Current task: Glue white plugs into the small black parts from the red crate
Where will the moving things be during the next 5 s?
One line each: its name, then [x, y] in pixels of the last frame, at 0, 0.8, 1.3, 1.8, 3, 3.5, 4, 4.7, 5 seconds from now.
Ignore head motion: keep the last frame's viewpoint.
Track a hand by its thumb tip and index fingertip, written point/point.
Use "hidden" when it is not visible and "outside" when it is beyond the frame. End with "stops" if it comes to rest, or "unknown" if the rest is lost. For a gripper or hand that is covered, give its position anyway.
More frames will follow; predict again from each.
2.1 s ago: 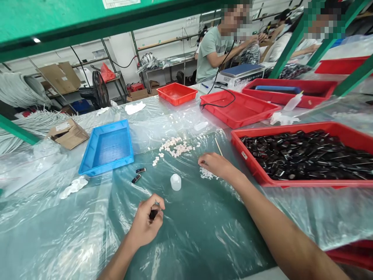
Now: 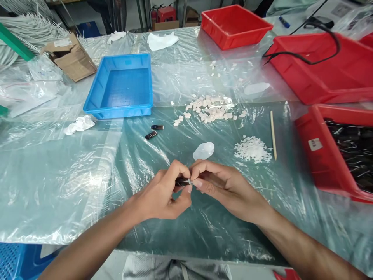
small black part: [183, 181] [188, 189] [178, 197] [148, 166] [164, 134] stops
small black part: hidden hidden hidden hidden hidden [365, 133] [271, 185] [186, 158] [190, 163]
tiny white plug: [192, 182] [192, 188] [197, 196] hidden hidden hidden hidden hidden hidden
left hand: [190, 191]/[186, 184] [193, 197]/[193, 199] [185, 207]/[194, 200] [167, 166]/[164, 167] [167, 197]/[187, 189] unknown
right hand: [193, 179]/[193, 185] [190, 187]/[194, 189] [203, 202]/[199, 194] [287, 141]/[267, 132] [341, 83]/[302, 92] [360, 119]/[362, 114] [271, 185]/[282, 183] [214, 164]/[214, 139] [207, 159]/[208, 147]

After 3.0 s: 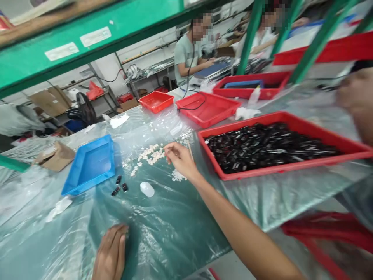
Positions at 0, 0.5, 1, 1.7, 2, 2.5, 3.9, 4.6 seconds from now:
translucent glue bottle: [147, 189] [147, 189] [147, 189] [147, 189] [147, 189] [147, 192] [144, 200] [142, 189]
small black part: hidden [218, 148] [146, 204] [134, 203] [139, 205] [135, 202] [139, 204] [134, 206]
right hand: [166, 148]/[165, 149] [210, 144]/[212, 140] [147, 204]/[149, 201] [156, 198]/[156, 180] [153, 197]/[153, 187] [153, 198]/[141, 189] [155, 207]/[136, 196] [148, 196]/[141, 184]

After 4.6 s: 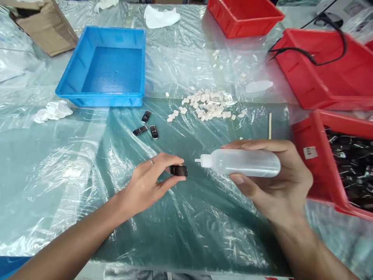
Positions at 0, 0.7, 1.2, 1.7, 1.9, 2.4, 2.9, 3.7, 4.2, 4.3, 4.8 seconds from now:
translucent glue bottle: [241, 163] [232, 179] [227, 183] [227, 190] [224, 192] [231, 186] [203, 145] [198, 150] stops
small black part: [178, 170] [178, 171] [181, 175] [182, 174] [182, 173] [183, 175] [176, 169] [176, 172] [181, 178] [182, 178] [185, 186]
flat white plug: hidden hidden hidden hidden hidden hidden hidden hidden [219, 161] [215, 171] [192, 188]
left hand: [184, 177]/[185, 164] [178, 174]/[186, 171] [179, 175]/[188, 172] [181, 176]/[188, 171] [182, 175]/[189, 172] [181, 176]/[190, 172] [174, 171]/[188, 166] [174, 173]/[184, 171] [182, 182]/[188, 177] [183, 183]/[189, 179] [190, 192]/[194, 191]
right hand: [226, 173]/[249, 152] [212, 189]/[234, 166] [212, 194]/[230, 169] [214, 194]/[221, 180] [213, 198]/[214, 192] [216, 192]/[231, 173] [206, 152]/[205, 141] [217, 105]/[219, 101] [224, 163]/[213, 160] [216, 176]/[207, 170] [199, 192]/[194, 193]

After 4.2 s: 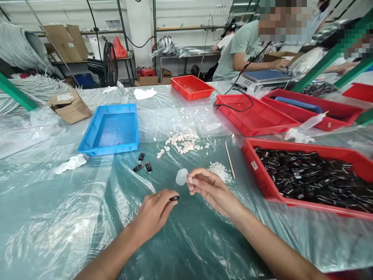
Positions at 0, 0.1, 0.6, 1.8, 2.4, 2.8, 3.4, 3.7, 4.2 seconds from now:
small black part: [174, 198] [174, 199] [181, 205] [158, 214] [161, 216] [171, 211] [175, 213] [176, 213] [177, 215]
flat white plug: [191, 180] [189, 186] [179, 201] hidden hidden [178, 205] [180, 206] stops
left hand: [174, 201]/[178, 197] [175, 201]/[179, 198] [180, 206]/[183, 206] [175, 204]/[173, 210] [179, 210]/[174, 212] [181, 211]/[176, 208] [180, 214]/[178, 208] [182, 212]/[178, 208] [183, 216]/[179, 211]
right hand: [192, 180]/[189, 180] [189, 188]/[186, 187] [185, 204]/[178, 202] [219, 154]/[213, 154] [211, 158]/[212, 161] [192, 202]/[196, 201] [185, 209]/[190, 206] [186, 203]/[186, 206] [183, 206]/[185, 212]

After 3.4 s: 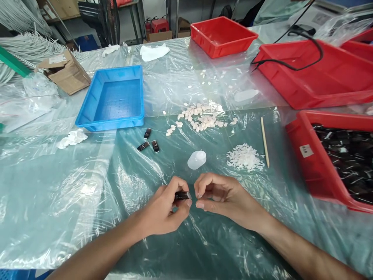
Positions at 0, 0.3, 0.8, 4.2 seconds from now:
small black part: [182, 195] [183, 196] [184, 198] [135, 156]
right hand: [196, 203]/[203, 199] [199, 197]/[198, 199] [194, 199]/[196, 205] unknown

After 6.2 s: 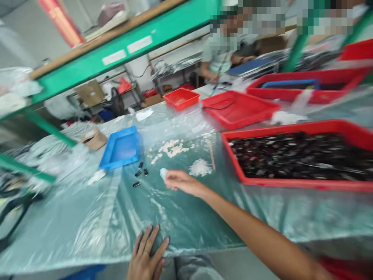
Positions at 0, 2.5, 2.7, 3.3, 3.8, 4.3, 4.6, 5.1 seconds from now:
translucent glue bottle: [164, 173] [164, 173] [164, 173] [161, 187] [155, 191] [152, 190] [155, 192] [161, 186]
left hand: [161, 256]/[170, 243] [151, 193]/[154, 188] [147, 191]/[151, 187] [149, 192]/[152, 186] [148, 193]/[151, 188] stops
right hand: [162, 181]/[167, 187] [165, 174]/[165, 172] [166, 184]/[166, 175] [165, 193]/[155, 181] [163, 197]/[148, 183] [161, 196]/[144, 186] [164, 197]/[144, 189] [164, 190]/[157, 178]

